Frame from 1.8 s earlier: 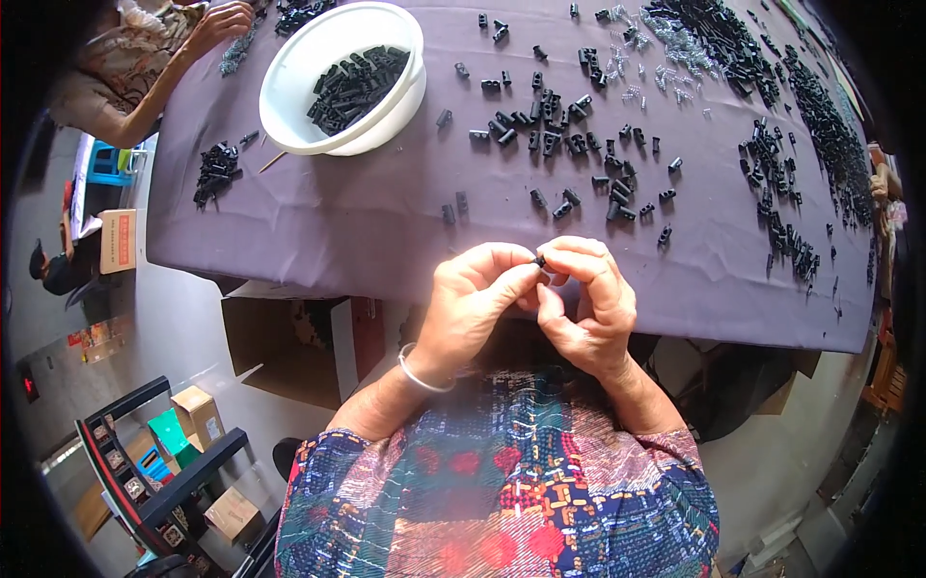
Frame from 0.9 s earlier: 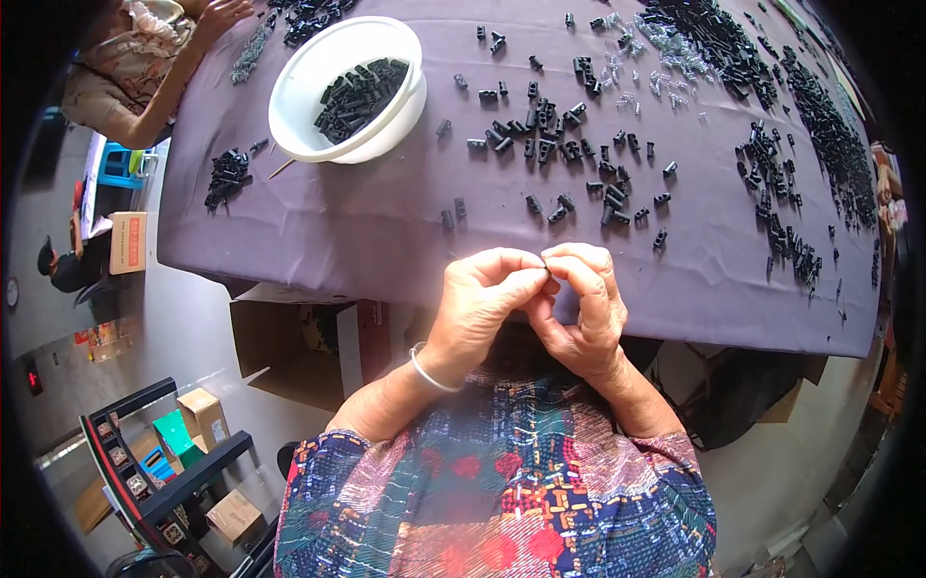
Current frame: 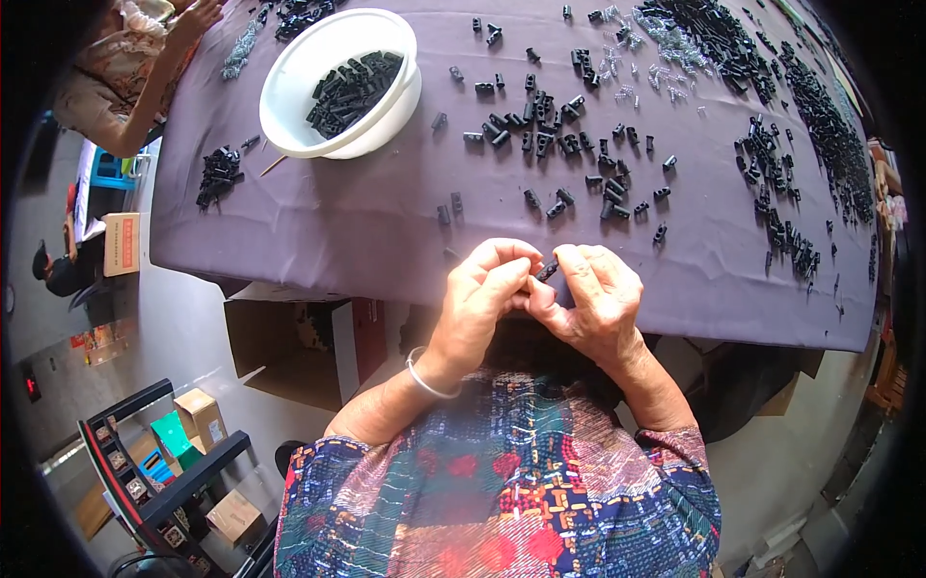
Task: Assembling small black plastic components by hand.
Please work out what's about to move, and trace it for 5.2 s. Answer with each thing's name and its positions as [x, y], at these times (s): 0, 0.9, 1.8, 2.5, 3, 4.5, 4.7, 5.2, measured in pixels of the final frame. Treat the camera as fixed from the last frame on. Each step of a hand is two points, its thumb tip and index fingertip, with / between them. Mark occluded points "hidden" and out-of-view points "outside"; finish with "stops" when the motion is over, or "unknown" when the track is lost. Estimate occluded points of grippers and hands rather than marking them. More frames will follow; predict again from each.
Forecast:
black plastic assembly: [547, 272] [477, 234] hidden hidden hidden hidden hidden hidden
black plastic housing: hidden hidden hidden hidden hidden [527, 276] [531, 276] [539, 311]
left hand: [520, 260]/[535, 255] [469, 242]/[461, 229] [461, 256]/[464, 237] [503, 261]/[502, 243] [506, 255]/[505, 245] [522, 289]/[518, 267] [523, 290]/[520, 267] [528, 319]/[532, 297]
right hand: [538, 280]/[557, 251] [553, 296]/[558, 233] [534, 290]/[537, 275] [612, 190]/[615, 181] [680, 164]/[684, 157] [554, 280]/[547, 273] [559, 288]/[546, 265] [552, 317]/[549, 305]

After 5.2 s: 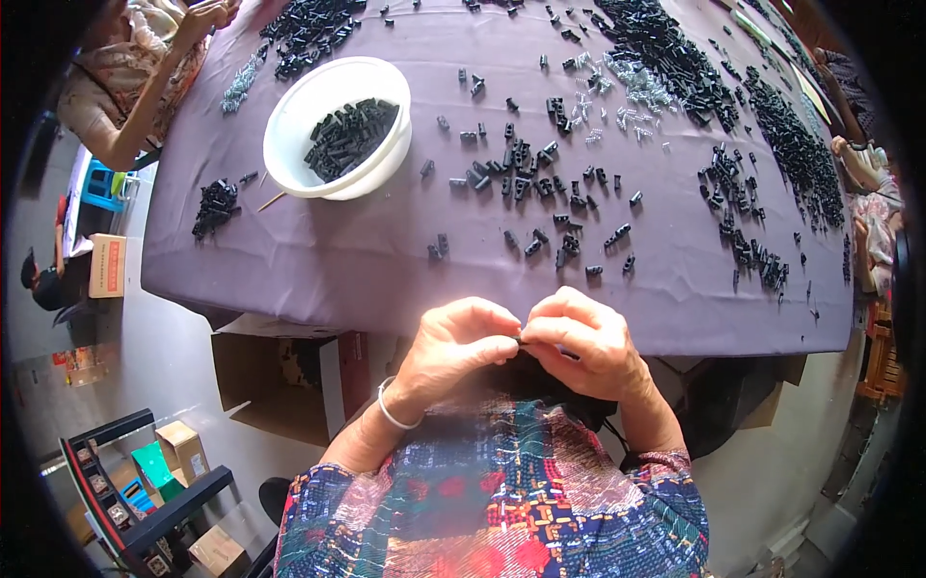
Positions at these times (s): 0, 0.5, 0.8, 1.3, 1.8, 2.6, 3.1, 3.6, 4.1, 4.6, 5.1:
black plastic housing: [519, 340] [520, 345] [511, 318] [515, 307] [516, 304] [524, 306] [518, 306] [517, 302] [519, 306] [522, 302] [520, 311]
left hand: [509, 348]/[513, 327] [509, 349]/[514, 338] [501, 327]/[506, 317] [506, 316]/[507, 305] [508, 316]/[508, 300] [516, 317]/[513, 302] [516, 316]/[516, 300] [511, 311]/[512, 299] [506, 301]/[520, 302] [514, 308]/[520, 303] [508, 303]/[518, 306]
right hand: [532, 343]/[529, 332] [539, 348]/[536, 337] [613, 246]/[612, 233] [584, 228]/[575, 214] [539, 302]/[542, 287] [538, 311]/[543, 298] [532, 313]/[535, 300] [522, 325]/[527, 291] [522, 316]/[531, 286] [515, 320]/[528, 287] [519, 320]/[530, 300]

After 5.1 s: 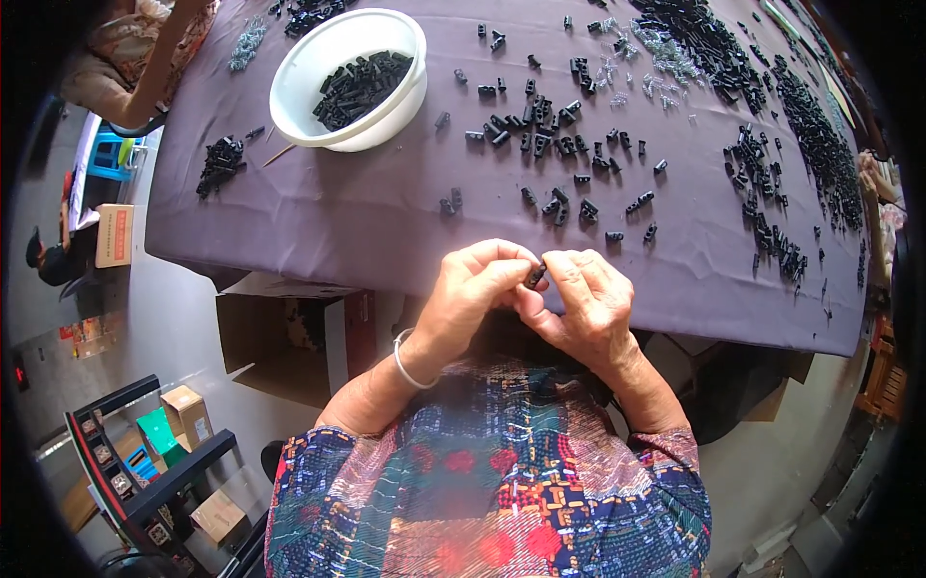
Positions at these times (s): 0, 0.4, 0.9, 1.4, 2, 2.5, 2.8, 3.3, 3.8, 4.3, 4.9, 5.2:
black plastic housing: [535, 275] [542, 271] [503, 246] [458, 217] hidden hidden hidden hidden hidden hidden hidden hidden
left hand: [524, 266]/[534, 270] [515, 257]/[530, 265] [517, 282]/[527, 284] [442, 220]/[444, 207] [378, 107]/[362, 79] [438, 231]/[417, 207] [459, 205]/[454, 186] [495, 204]/[493, 193] [503, 206]/[498, 194] unknown
right hand: [534, 284]/[547, 263] [535, 276]/[552, 261] [518, 288]/[536, 273] [654, 210]/[657, 199] [632, 209]/[635, 203] [620, 217]/[620, 202] [620, 211]/[625, 200] [646, 182]/[649, 169] [650, 98]/[652, 79] [652, 196]/[663, 156] [642, 156]/[641, 149] [628, 162]/[633, 155]

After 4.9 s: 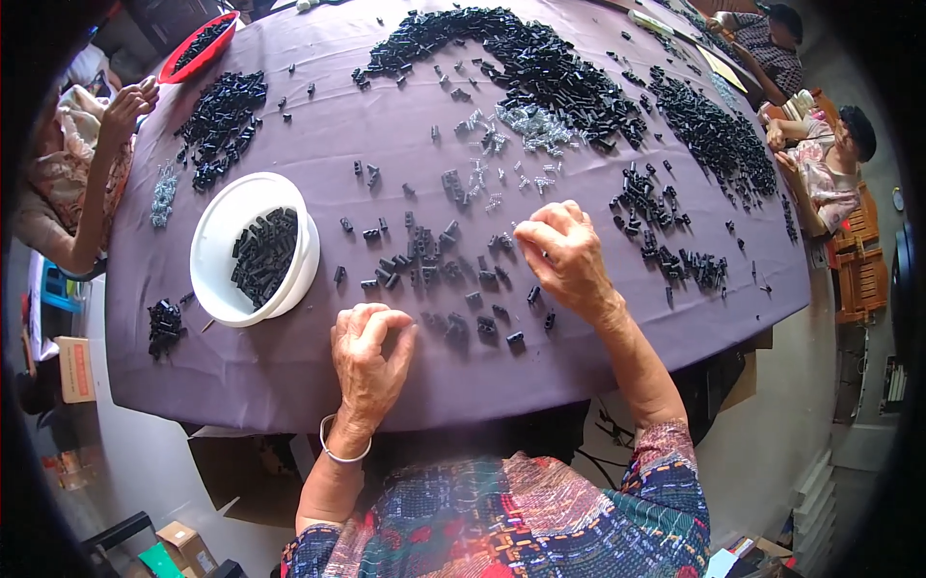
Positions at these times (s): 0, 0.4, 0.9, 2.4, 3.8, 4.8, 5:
black plastic housing: hidden hidden hidden hidden [363, 339] [424, 374] [431, 374]
small metal spring: hidden hidden hidden [497, 282] [520, 299] [524, 293] [501, 324]
left hand: [410, 332]/[403, 324] [410, 331]/[404, 324] [410, 333]/[403, 323] [441, 335]/[429, 323] [334, 351]/[327, 341] [416, 374]/[413, 354] [417, 375]/[416, 356]
right hand: [529, 244]/[525, 239] [519, 252]/[521, 244] [519, 249]/[523, 242] [501, 290]/[501, 274] [525, 303]/[529, 293] [527, 297]/[530, 288] [508, 327]/[511, 320]

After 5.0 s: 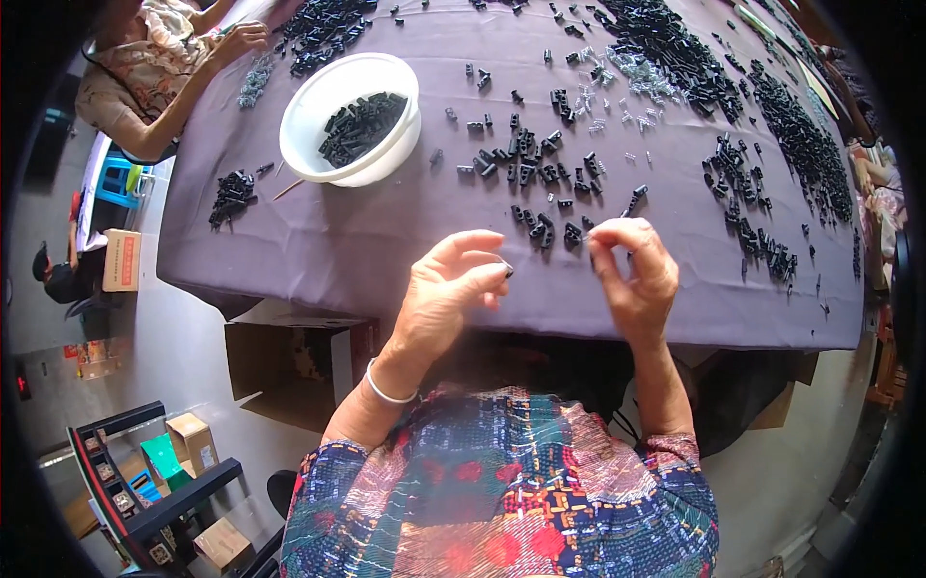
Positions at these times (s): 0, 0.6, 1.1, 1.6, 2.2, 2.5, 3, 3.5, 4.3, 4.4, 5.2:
black plastic housing: [508, 272] [535, 279] [533, 279] [535, 302] [537, 334] [517, 293] [515, 285] [524, 279] [532, 282] [533, 282] [542, 291]
small black plastic plunger: hidden [632, 204] [632, 204] [632, 204] [632, 204] [632, 204] [630, 208] [605, 231] [550, 279] [554, 279] [550, 287]
small metal spring: [587, 237] [543, 276] [544, 279] hidden hidden hidden hidden hidden hidden hidden hidden
left hand: [494, 268]/[497, 251] [522, 288]/[524, 270] [519, 286]/[523, 271] [521, 308]/[530, 294] [528, 334]/[536, 328] [513, 301]/[518, 298] [504, 289]/[509, 285] [515, 283]/[521, 281] unknown
right hand: [593, 243]/[599, 232] [557, 283]/[555, 268] [557, 286]/[558, 257] [542, 311]/[545, 292] [544, 334]/[547, 324] [659, 257]/[663, 247] [639, 219]/[636, 204] [612, 242]/[613, 228] [558, 293]/[559, 275] [560, 292]/[562, 276] [566, 302]/[562, 288]

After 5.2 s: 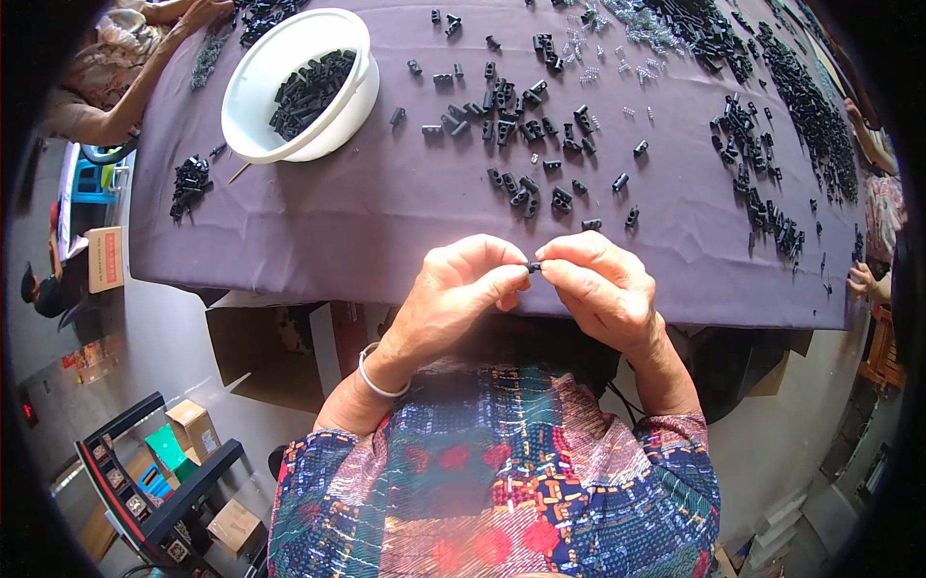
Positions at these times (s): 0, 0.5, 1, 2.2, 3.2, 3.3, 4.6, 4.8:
left hand: [518, 272]/[523, 268] [523, 275]/[525, 273] [515, 259]/[523, 256] [520, 259]/[525, 261] [505, 248]/[518, 254] [506, 246]/[519, 255] [316, 99]/[305, 92] [314, 95]/[296, 82]
right hand: [556, 278]/[550, 266] [557, 286]/[551, 269] [541, 270]/[535, 238] [520, 279]/[535, 238] [528, 271]/[551, 251] [529, 270]/[552, 252] [543, 168]/[550, 167] [543, 168]/[550, 163]

